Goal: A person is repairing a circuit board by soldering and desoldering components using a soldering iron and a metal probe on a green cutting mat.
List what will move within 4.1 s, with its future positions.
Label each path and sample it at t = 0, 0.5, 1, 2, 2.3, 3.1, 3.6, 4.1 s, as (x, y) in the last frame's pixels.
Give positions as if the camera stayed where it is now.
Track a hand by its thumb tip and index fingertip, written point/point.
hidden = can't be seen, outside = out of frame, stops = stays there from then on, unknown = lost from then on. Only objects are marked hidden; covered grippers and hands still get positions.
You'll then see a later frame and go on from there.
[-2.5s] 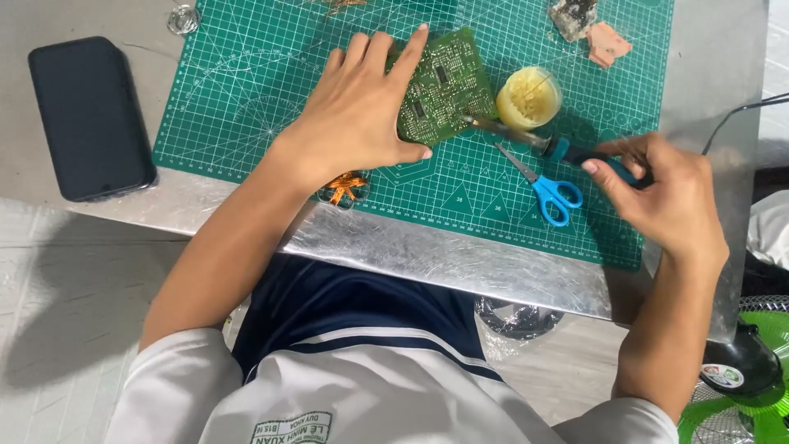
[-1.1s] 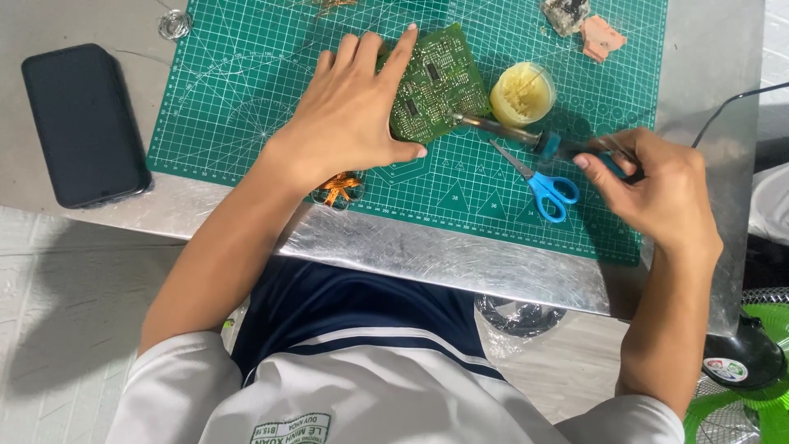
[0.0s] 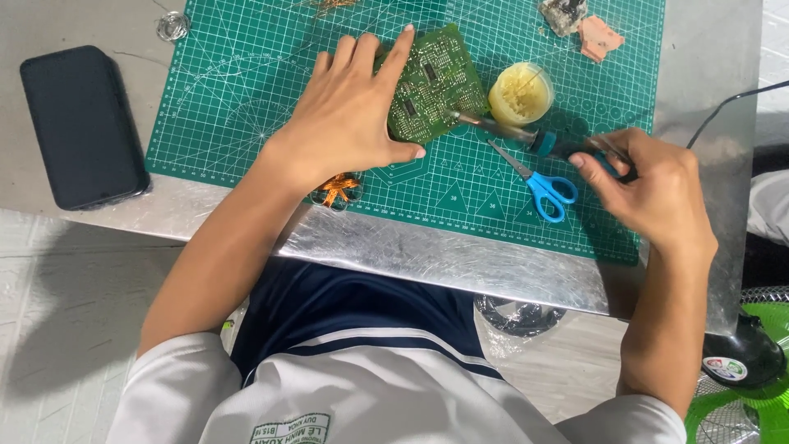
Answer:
small green circuit board: (432, 84) (432, 84) (440, 85) (436, 102) (433, 117) (422, 157) (429, 159) (447, 143)
teal-handled soldering iron: (546, 143) (547, 141) (713, 79) (658, 84) stops
metal tweezers: (611, 150) (612, 149) (660, 122) (736, 80) (735, 86) (728, 115) (637, 139) (620, 195)
left hand: (420, 156)/(408, 29) (420, 156)/(408, 29) (422, 154)/(414, 27) (424, 164)/(419, 32) (423, 122)/(416, 39) (420, 99)/(395, 73) (390, 202)/(411, 88) (431, 185)/(431, 71)
right hand: (580, 162)/(598, 147) (581, 161)/(599, 144) (728, 102)/(756, 133) (683, 103)/(715, 122) (738, 95)/(746, 88) (715, 129)/(686, 130) (615, 155)/(621, 175) (707, 118)/(707, 110)

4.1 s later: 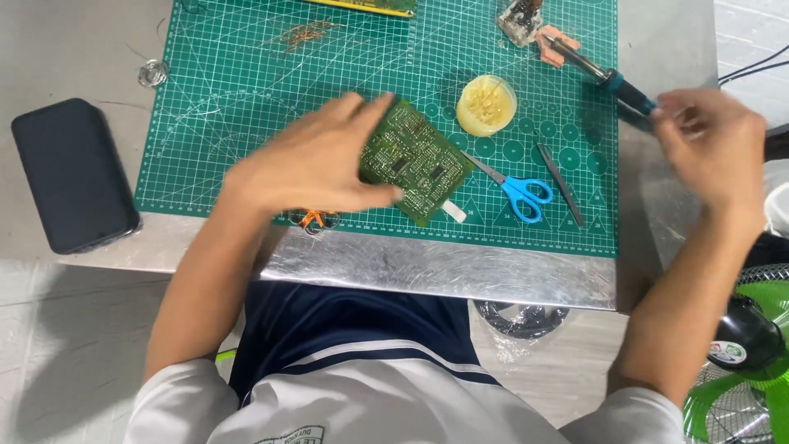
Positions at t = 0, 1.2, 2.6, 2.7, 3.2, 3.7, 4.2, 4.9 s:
teal-handled soldering iron: (613, 81) (553, 143) (530, 145) (530, 145) (532, 145) (541, 146) (528, 147) (540, 143)
left hand: (401, 201)/(392, 94) (385, 213)/(413, 85) stops
right hand: (661, 112)/(660, 105) (580, 154)/(574, 140) (556, 157)/(557, 139) (556, 157)/(557, 139) (557, 154)/(556, 137) (570, 160)/(564, 136) (553, 161)/(550, 142) (563, 159)/(562, 143)

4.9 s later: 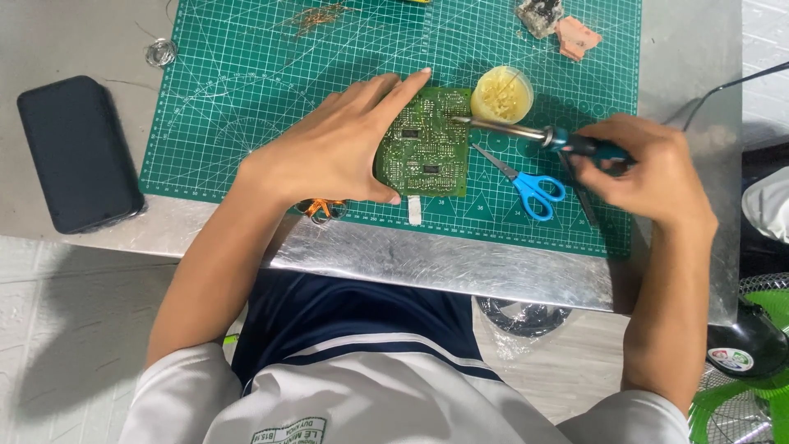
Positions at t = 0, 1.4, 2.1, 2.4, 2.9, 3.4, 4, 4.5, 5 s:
right hand: (579, 156)/(579, 139) (599, 159)/(595, 143) stops

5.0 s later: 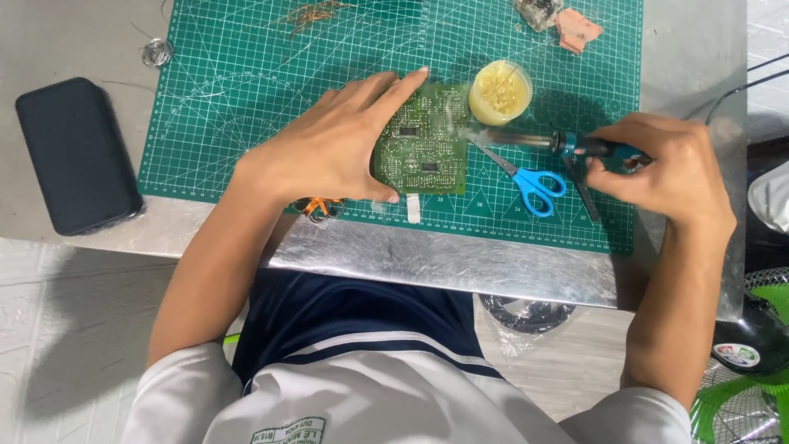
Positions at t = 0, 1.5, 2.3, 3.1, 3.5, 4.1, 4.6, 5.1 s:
small green circuit board: (420, 137) (421, 137) (419, 140) (415, 156) (423, 160) (419, 155) (408, 129) (405, 125)
teal-handled soldering iron: (565, 143) (565, 145) (624, 67) stops
metal tweezers: (581, 184) (581, 184) (581, 184) (577, 175) (578, 165) (584, 152) (551, 160) (486, 160)
left hand: (393, 205)/(422, 72) (394, 206)/(423, 72) (410, 199)/(416, 71) (407, 177)/(411, 87) (432, 196)/(429, 82) (418, 216)/(441, 95) (398, 205)/(424, 78) (403, 191)/(408, 67)
right hand: (595, 155)/(594, 139) (597, 155)/(595, 140) (637, 90)/(652, 61) (576, 178)/(594, 175) (579, 176)/(591, 165) (582, 161)/(588, 149) (552, 174)/(556, 119) (460, 178)/(467, 197)

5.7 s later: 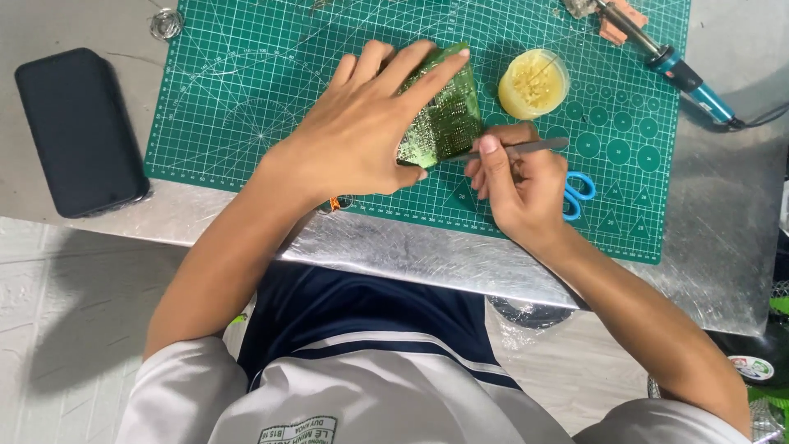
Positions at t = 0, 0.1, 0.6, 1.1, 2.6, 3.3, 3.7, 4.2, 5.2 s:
small green circuit board: (435, 109) (436, 106) (445, 105) (455, 105) (452, 104) (452, 105) (451, 106) (450, 103) (437, 102)
metal tweezers: (512, 149) (506, 149) (496, 148) (496, 146) (491, 147) (492, 154) (490, 154) (488, 154) (544, 185)
left hand: (418, 175)/(460, 55) (418, 175)/(455, 51) (418, 172)/(456, 52) (417, 168)/(467, 53) (418, 168)/(461, 50) (418, 167)/(458, 51) (417, 168)/(459, 47) (419, 169)/(459, 49) (428, 165)/(436, 8)
right hand: (487, 144)/(478, 149) (490, 142)/(471, 153) (486, 141)/(471, 152) (483, 140)/(470, 150) (475, 140)/(470, 146) (477, 147)/(470, 149) (472, 148)/(468, 149) (474, 150)/(468, 152) (532, 179)/(505, 172)

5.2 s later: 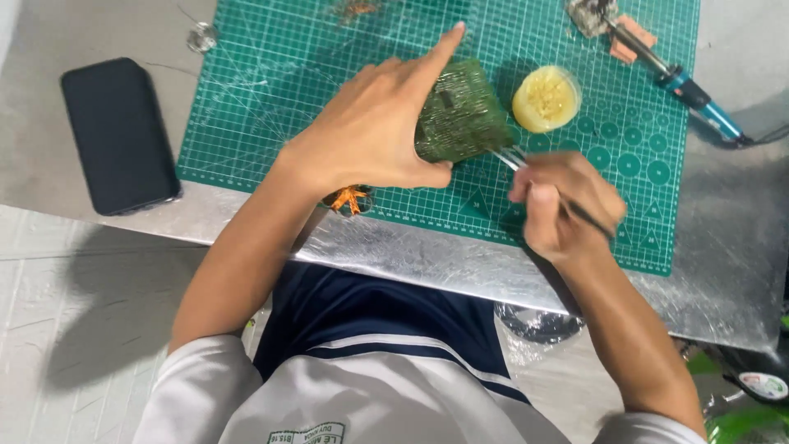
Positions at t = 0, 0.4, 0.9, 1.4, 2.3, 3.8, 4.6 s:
small green circuit board: (456, 113) (499, 123) (509, 121) (511, 124) (494, 133) (476, 147) (469, 117)
metal tweezers: (557, 194) (554, 200) (539, 178) (542, 181) (553, 162) (526, 168) (541, 153)
left hand: (445, 173)/(459, 28) (475, 146)/(511, 62) (485, 146)/(526, 68) (487, 149)/(518, 63) (473, 149)/(480, 71) (456, 104)/(500, 88) (433, 171)/(507, 71)
right hand: (548, 186)/(521, 180) (539, 189)/(550, 172) (535, 197)/(537, 169) (536, 195)/(532, 170) (547, 170)/(520, 168) (534, 178)/(511, 180) (511, 146)/(512, 195)

